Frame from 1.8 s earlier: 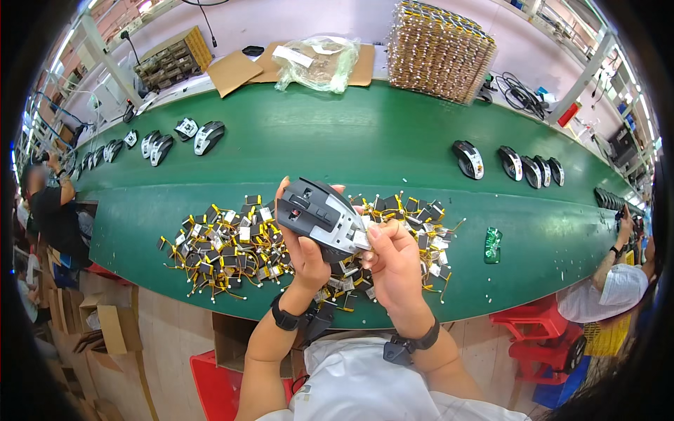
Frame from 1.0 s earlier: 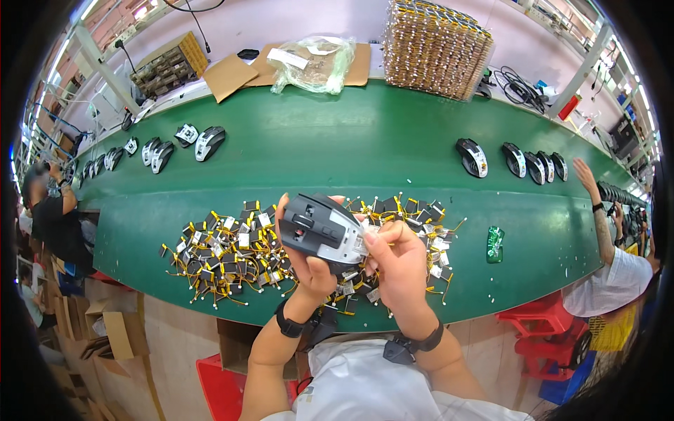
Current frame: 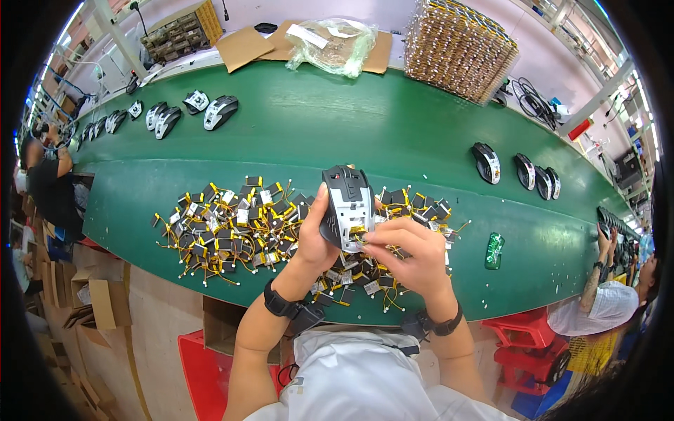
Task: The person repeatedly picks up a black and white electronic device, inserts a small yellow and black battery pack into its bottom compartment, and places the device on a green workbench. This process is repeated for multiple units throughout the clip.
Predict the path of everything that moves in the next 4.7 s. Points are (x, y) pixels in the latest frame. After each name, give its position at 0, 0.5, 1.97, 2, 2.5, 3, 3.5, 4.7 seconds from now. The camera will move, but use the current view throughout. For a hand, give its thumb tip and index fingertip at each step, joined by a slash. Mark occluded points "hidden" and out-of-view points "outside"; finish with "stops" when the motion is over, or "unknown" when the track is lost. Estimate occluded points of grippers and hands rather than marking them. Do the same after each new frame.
black and white computer mouse: (348, 207) (340, 206) (334, 209) (333, 209) (352, 220) (354, 223) (358, 225) (449, 159)
black and white computer mouse: (220, 112) (220, 112) (220, 112) (220, 112) (220, 112) (220, 112) (220, 112) (249, 120)
small yellow and black battery pack: (357, 232) (353, 227) (349, 235) (347, 235) (362, 247) (361, 245) (363, 246) hidden
left hand: (317, 185)/(356, 172) (308, 185)/(345, 171) (295, 190)/(334, 167) (295, 188)/(335, 165) (321, 194)/(356, 185) (327, 191)/(366, 191) (333, 195)/(365, 192) (263, 123)/(233, 109)
right hand: (368, 248)/(372, 236) (361, 242)/(362, 231) (366, 257)/(358, 237) (366, 258)/(362, 234) (361, 255)/(346, 192) (370, 260)/(352, 190) (373, 253)/(353, 191) (395, 184)/(388, 172)

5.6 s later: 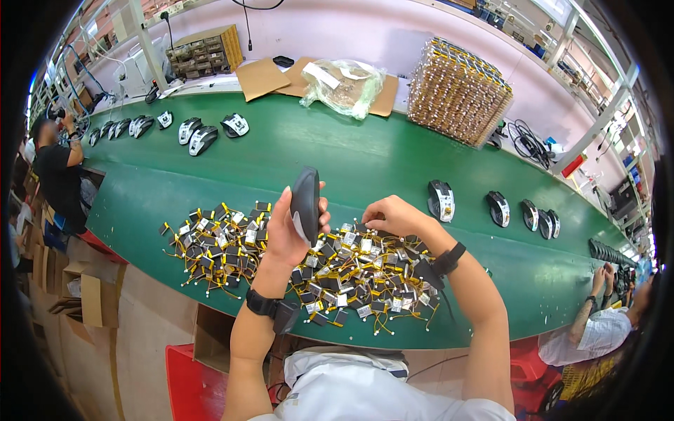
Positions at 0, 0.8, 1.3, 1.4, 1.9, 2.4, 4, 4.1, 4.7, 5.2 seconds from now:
black and white computer mouse: (305, 206) (330, 217) (316, 209) (314, 205) (325, 213) (328, 222) (329, 211) (329, 211) (326, 210) (324, 209)
small yellow and black battery pack: hidden hidden hidden hidden hidden hidden (365, 226) (365, 225) (359, 226) (350, 224)
left hand: (284, 188)/(321, 185) (318, 211)/(328, 200) (320, 223)/(318, 195) (318, 222)/(315, 193) (334, 236)/(328, 204) (342, 243)/(330, 207) (325, 215)/(326, 198) (323, 215)/(326, 198) (320, 214)/(324, 200) (321, 219)/(317, 197)
right hand: (370, 224)/(368, 221) (367, 231)/(364, 225) (359, 235)/(357, 236) (360, 234)/(358, 236) (357, 234)/(361, 234) (358, 234)/(362, 237) (368, 221)/(361, 214) (359, 228)/(352, 222) (356, 229)/(359, 218) (359, 226)/(358, 219)

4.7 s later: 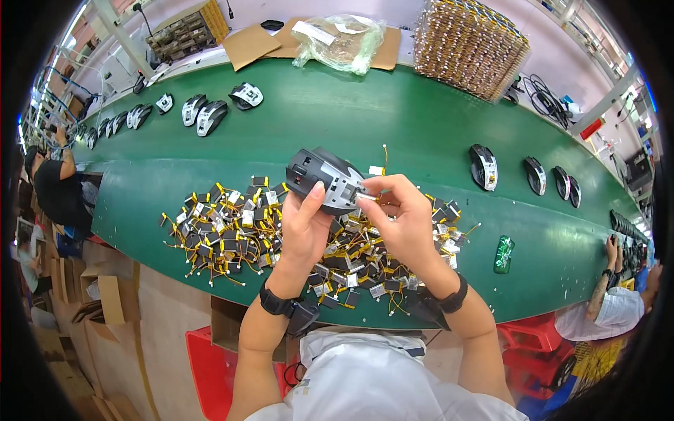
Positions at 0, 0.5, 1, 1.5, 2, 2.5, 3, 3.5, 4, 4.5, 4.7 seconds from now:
black and white computer mouse: (325, 181) (323, 181) (326, 183) (336, 185) (339, 195) (327, 192) (326, 190) (328, 192) (345, 198) (339, 196) (344, 199)
small yellow and black battery pack: (366, 197) (356, 194) (352, 198) (356, 201) (354, 209) (344, 203) (348, 203) (345, 206) (365, 215) (358, 215) (368, 219)
left hand: (319, 187)/(324, 168) (321, 192)/(315, 166) (317, 188)/(325, 166) (318, 184)/(338, 169) (327, 188)/(341, 177) (309, 182)/(331, 174) (316, 184)/(325, 172) (311, 184)/(330, 173) (335, 195)/(341, 179) (324, 194)/(334, 177) (336, 200)/(340, 180)
right hand: (363, 200)/(365, 187) (366, 196)/(366, 188) (365, 213)/(363, 191) (365, 215)/(373, 207) (361, 221)/(364, 207) (364, 221)/(352, 207) (370, 225)/(355, 211) (366, 226)/(355, 214) (368, 219)/(375, 187) (368, 225)/(365, 175) (370, 223)/(369, 173)

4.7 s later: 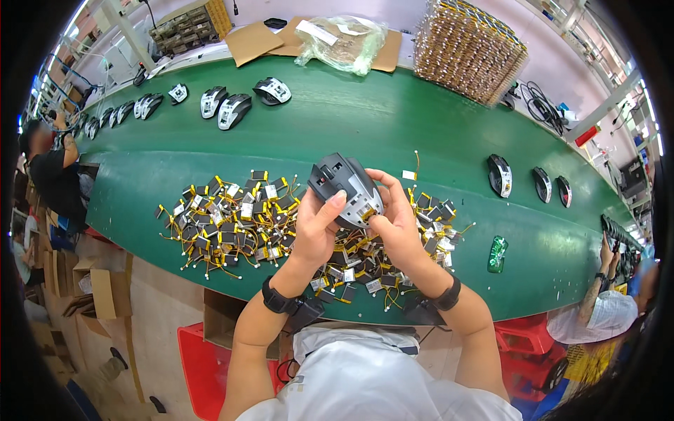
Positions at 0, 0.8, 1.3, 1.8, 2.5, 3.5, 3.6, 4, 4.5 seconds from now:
black and white computer mouse: (344, 192) (430, 164) (476, 166) stops
black and white computer mouse: (272, 91) (272, 91) (306, 95) (322, 97) (355, 177) (345, 206) (346, 206) (348, 209) (339, 208)
small yellow and black battery pack: (366, 213) hidden hidden hidden (487, 189) stops
small yellow and black battery pack: (410, 175) (410, 175) (410, 175) (429, 168) hidden hidden hidden hidden hidden
left hand: (336, 193)/(340, 175) (372, 162)/(370, 165) (303, 87)/(281, 80) (338, 107)/(304, 93) (356, 171)/(370, 145) (318, 177)/(357, 160) (317, 175)/(358, 159) (319, 178)/(360, 164) (310, 178)/(350, 167)
right hand: (368, 216)/(368, 169) (448, 180)/(447, 152) (443, 160)/(449, 162) (427, 151)/(420, 154) (392, 216)/(390, 213) (386, 252)/(374, 234) (386, 247)/(377, 229) (379, 244)/(378, 235) (375, 251)/(365, 235)

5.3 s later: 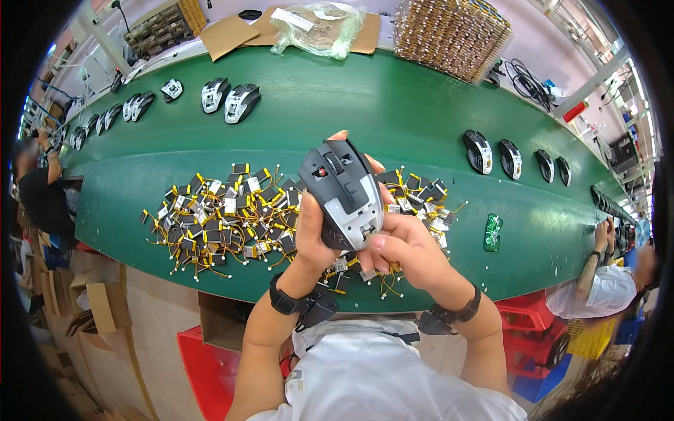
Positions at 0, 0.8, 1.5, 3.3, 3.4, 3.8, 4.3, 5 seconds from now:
black and white computer mouse: (341, 195) (338, 190) (327, 186) (305, 184) (304, 184) (297, 179) (294, 179) (280, 178)
small yellow and black battery pack: (369, 274) (370, 243) (371, 214) (317, 197) (316, 197) (315, 194) (310, 193) (301, 192)
left hand: (294, 190)/(342, 133) (298, 186)/(331, 133) (284, 171)/(324, 136) (263, 165)/(305, 149) (261, 166)/(304, 149) (249, 164)/(294, 145) (241, 164)/(287, 144) (230, 163)/(271, 141)
right hand: (370, 238)/(356, 239) (402, 216)/(402, 191) (375, 225)/(378, 194) (326, 234)/(311, 207) (330, 235)/(311, 208) (331, 235)/(308, 204) (321, 235)/(301, 200) (311, 229)/(286, 202)

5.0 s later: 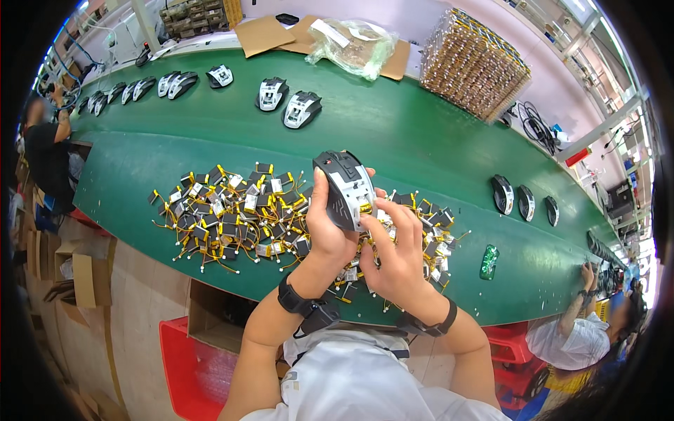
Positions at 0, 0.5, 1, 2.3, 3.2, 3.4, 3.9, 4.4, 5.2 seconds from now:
black and white computer mouse: (347, 192) (355, 196) (347, 195) (365, 177) (439, 148) stops
black and white computer mouse: (302, 109) (302, 109) (302, 109) (302, 109) (314, 107) (319, 110) (287, 129) (300, 178) (305, 183)
small yellow and black battery pack: (365, 207) (371, 218) (358, 213) (375, 198) (432, 166) (444, 159) stops
small yellow and black battery pack: hidden hidden hidden hidden hidden hidden (354, 210) (358, 240) hidden
left hand: (311, 173)/(353, 161) (323, 171)/(360, 160) (316, 169)/(360, 161) (332, 154)/(376, 158) (320, 122)/(298, 97) (323, 124)/(301, 101) (269, 112)/(297, 114) (277, 167)/(309, 159) (301, 194)/(302, 163)
right hand: (378, 241)/(368, 217) (369, 236)/(374, 230) (363, 228)/(379, 199) (370, 206)/(366, 186) (427, 164)/(435, 163) (376, 187)/(384, 186) (360, 195)/(366, 191) (357, 204)/(354, 203) (344, 215)/(346, 214)

